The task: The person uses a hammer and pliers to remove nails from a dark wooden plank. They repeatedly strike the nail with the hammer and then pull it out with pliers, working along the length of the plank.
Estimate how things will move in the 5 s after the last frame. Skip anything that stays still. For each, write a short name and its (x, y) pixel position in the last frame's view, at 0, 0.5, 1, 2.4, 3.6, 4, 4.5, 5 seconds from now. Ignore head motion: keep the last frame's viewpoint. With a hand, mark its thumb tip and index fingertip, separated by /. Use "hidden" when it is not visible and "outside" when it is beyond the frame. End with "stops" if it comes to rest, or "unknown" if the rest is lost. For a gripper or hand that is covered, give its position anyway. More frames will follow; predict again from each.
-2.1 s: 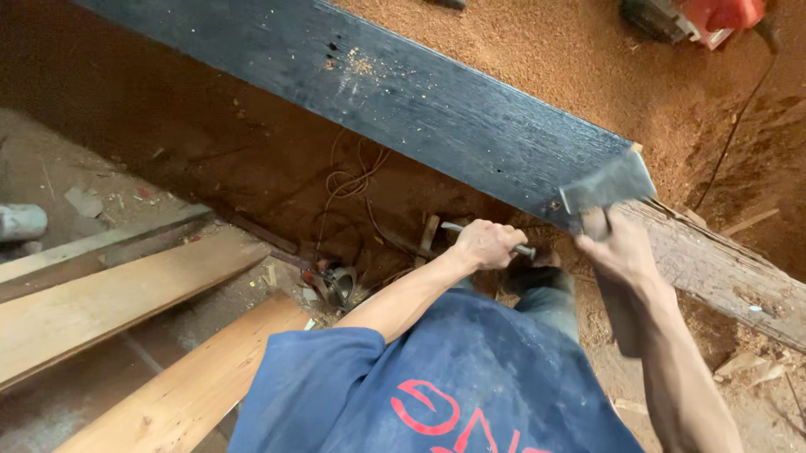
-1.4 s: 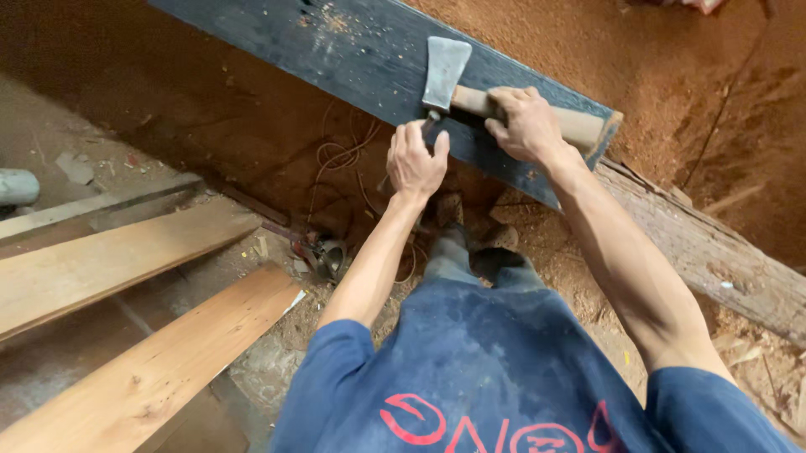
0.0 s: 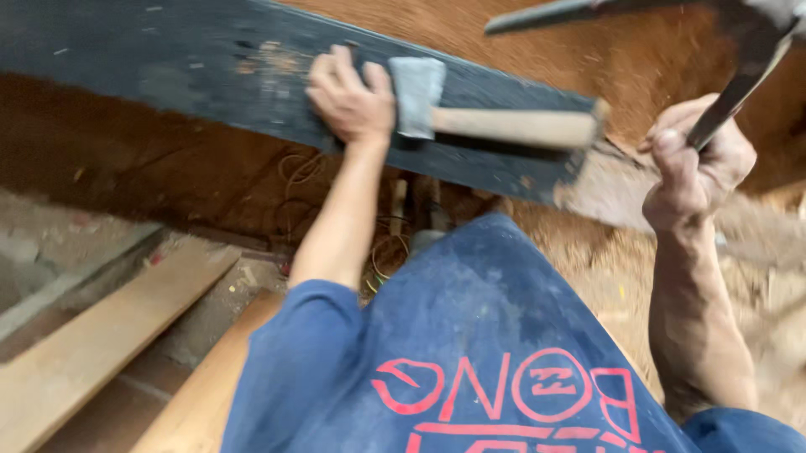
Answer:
long steel pincers: (718, 44) (597, 196) (565, 190) (610, 230) (588, 251) (600, 265) (591, 245) (575, 236)
thin metal chisel: (349, 53) (317, 97) stops
left hand: (366, 54)/(334, 34) (605, 229)/(579, 190) (597, 173)/(576, 187) (507, 211)/(518, 202) (587, 244)/(596, 223) (590, 261)/(595, 238) (587, 234)/(592, 204) (574, 229)/(570, 166)
right hand: (667, 140)/(661, 148) (610, 267)/(606, 271) (566, 255)/(573, 236) (622, 263)/(638, 216) (582, 257)/(581, 210) (576, 247)/(579, 204) (561, 222)/(563, 202) (555, 236)/(554, 203)

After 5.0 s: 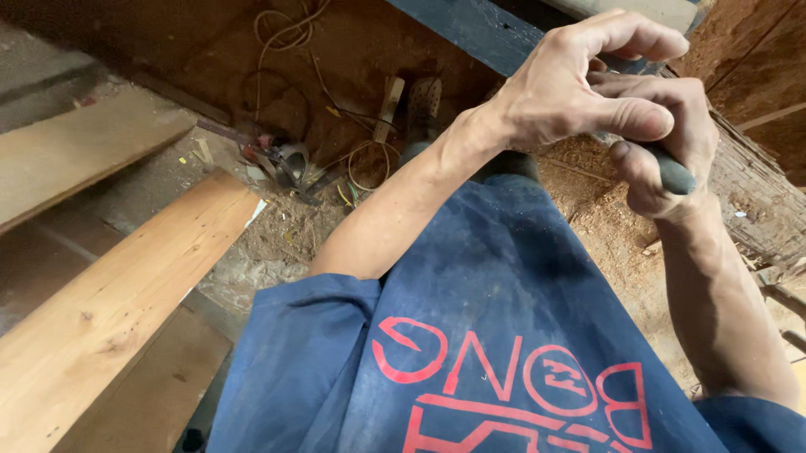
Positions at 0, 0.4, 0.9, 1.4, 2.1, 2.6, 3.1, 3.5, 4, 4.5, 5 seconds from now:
long steel pincers: (649, 145) (626, 143) (594, 99) (630, 88) (674, 74) (620, 112) (609, 130) (574, 54) outside outside outside
small rusty nail: hidden hidden hidden hidden (520, 91) (458, 89) (466, 72) outside outside hidden hidden
left hand: (656, 133)/(674, 48) (639, 134)/(644, 59) (547, 64)/(549, 10) (522, 78)/(523, 22) (520, 90)/(517, 70) (451, 85)/(442, 67) (460, 75)/(446, 64) outside outside outside outside
right hand: (624, 139)/(640, 93) (605, 156)/(616, 97) (610, 94)/(595, 71) unknown

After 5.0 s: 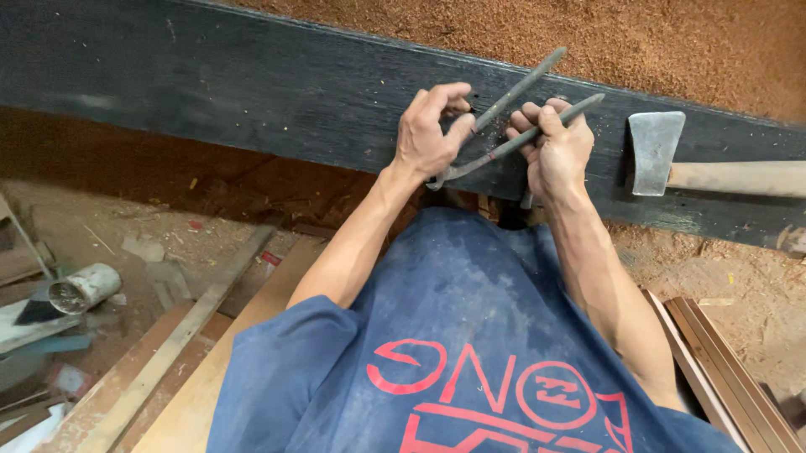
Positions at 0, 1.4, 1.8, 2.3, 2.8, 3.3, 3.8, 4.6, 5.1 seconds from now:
hatchet with wooden handle: (705, 174) (705, 174) (705, 174) (707, 165) (776, 187) (632, 65) (660, 64) (681, 129) (687, 186)
long steel pincers: (506, 130) (591, 156) (572, 149) stops
thin metal chisel: (530, 191) (577, 168) (515, 104) (496, 9) (528, 29) (524, 56) (528, 46) (443, 20) (442, 80)
left hand: (473, 125)/(471, 88) (552, 178)/(555, 146) (526, 98)/(534, 102) (509, 8)/(516, 10) (543, 31)/(528, 48) (542, 63)/(529, 72) (544, 53)/(529, 67) outside (456, 83)/(443, 73)
right hand: (549, 109)/(551, 101) (577, 191)/(586, 171) (626, 171)/(629, 153) (693, 192)/(724, 165) (742, 184)/(759, 178) (579, 81)/outside (587, 58)/outside (632, 144)/(662, 116) (662, 196)/(691, 175)

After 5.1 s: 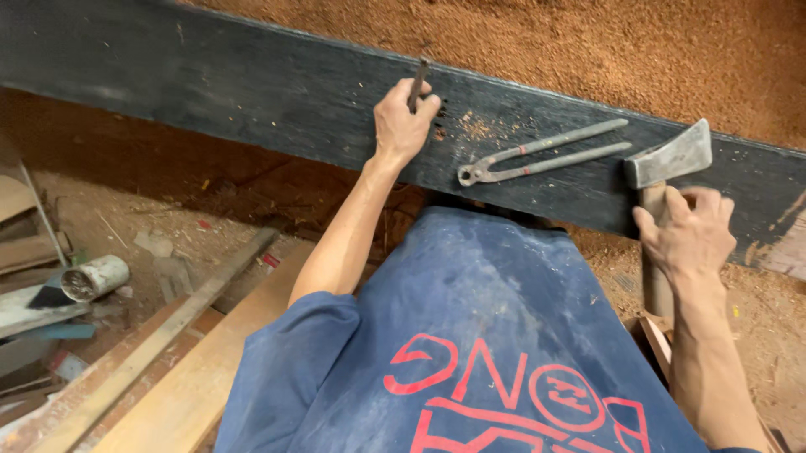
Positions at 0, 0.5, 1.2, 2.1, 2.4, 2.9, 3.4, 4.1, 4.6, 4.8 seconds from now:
hatchet with wooden handle: (657, 204) (661, 184) stops
long steel pincers: (542, 155) (533, 157) (494, 179) (472, 127) (486, 126) (466, 120) (441, 119) (581, 82) (605, 124) (601, 132)
thin metal chisel: (416, 91) (391, 87) (364, 100) stops
small rusty nail: hidden hidden hidden hidden hidden hidden hidden (498, 98) (490, 132) hidden
left hand: (435, 97)/(424, 87) (401, 95)/(385, 72) (487, 139)/(499, 151) (466, 124)/(474, 129) (482, 110)/(492, 87) (481, 93)/(492, 74) (468, 92)/(474, 78) (454, 107)/(450, 85) (482, 131)/(485, 120) (439, 48)/(431, 26)
right hand: (639, 215)/(666, 195) (554, 170)/(546, 133) (514, 181)/(499, 155) (498, 126)/(512, 102) (481, 150)/(518, 83) (451, 149)/(488, 65) (439, 127)/(435, 86) (698, 34)/(687, 22) (693, 109)/(688, 79) (671, 130)/(679, 87)

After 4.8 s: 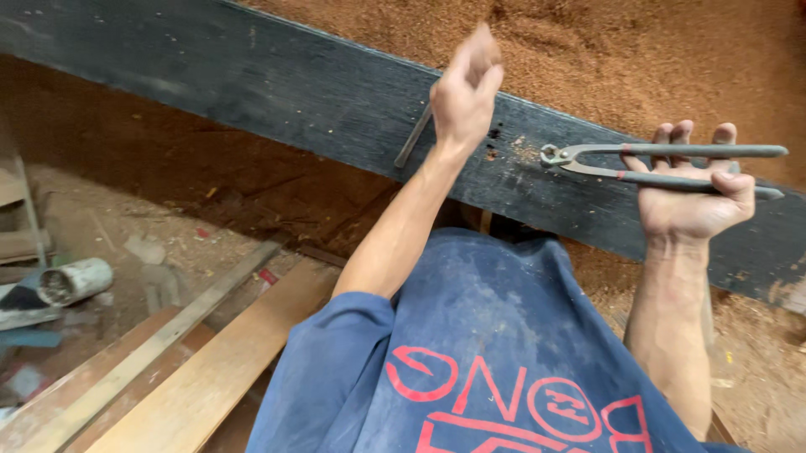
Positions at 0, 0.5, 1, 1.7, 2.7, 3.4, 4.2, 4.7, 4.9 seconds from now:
hatchet with wooden handle: (700, 221) (700, 221) (700, 221) (686, 246) (472, 147) (475, 154) (465, 140) (398, 128) (345, 107)
long steel pincers: (655, 166) (599, 167) (566, 182) stops
thin metal chisel: (414, 133) (414, 133) (414, 133) (414, 133) (406, 151) (409, 159) (404, 158) (368, 44) (300, 39)
left hand: (497, 80)/(491, 59) (467, 188)/(468, 160) (524, 241)/(539, 222) (466, 176)/(451, 140) (400, 118)/(368, 61) (330, 99)/(282, 58) (381, 154)/(365, 104) (323, 112)/(296, 57) (290, 104)/(258, 47)
right hand: (721, 169)/(727, 132) (653, 148)/(637, 131) (656, 203)/(637, 219) (657, 249)/(682, 242) (473, 187)/(498, 166) (472, 191)/(501, 171) (461, 174)/(485, 165) (396, 125)/(425, 117) (349, 117)/(374, 107)

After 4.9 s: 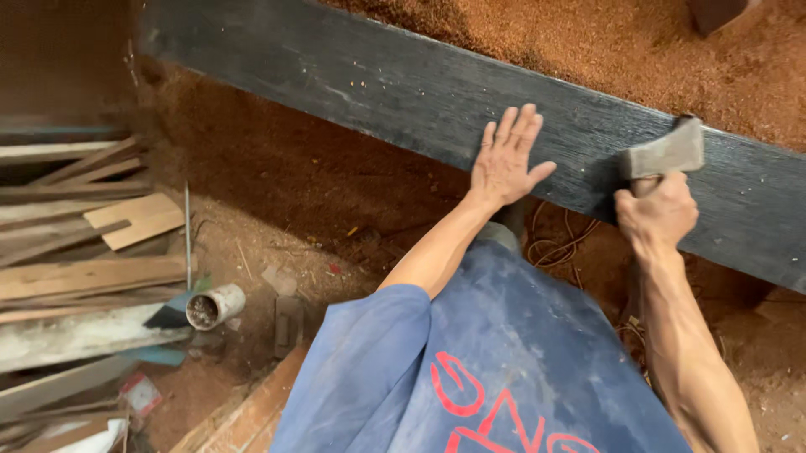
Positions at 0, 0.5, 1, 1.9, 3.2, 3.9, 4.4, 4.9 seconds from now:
hatchet with wooden handle: (655, 179) (522, 147) (448, 127) (462, 119) (537, 311) (669, 340) (765, 378) outside
thin metal chisel: (684, 121) (489, 53) (373, 23) (379, 33) (570, 283) (773, 309) outside outside
left hand: (552, 167)/(536, 114) (436, 135)/(412, 81) (356, 84)/(319, 41) (293, 83)/(251, 56) (500, 237)/(531, 204) (632, 292)/(687, 258) (741, 293)/(782, 249) outside
right hand: (626, 185)/(661, 176) (504, 159)/(527, 143) (440, 151)/(453, 131) (451, 131)/(471, 115) (514, 313)/(536, 318) (635, 343)/(663, 347) (710, 367)/(751, 379) outside

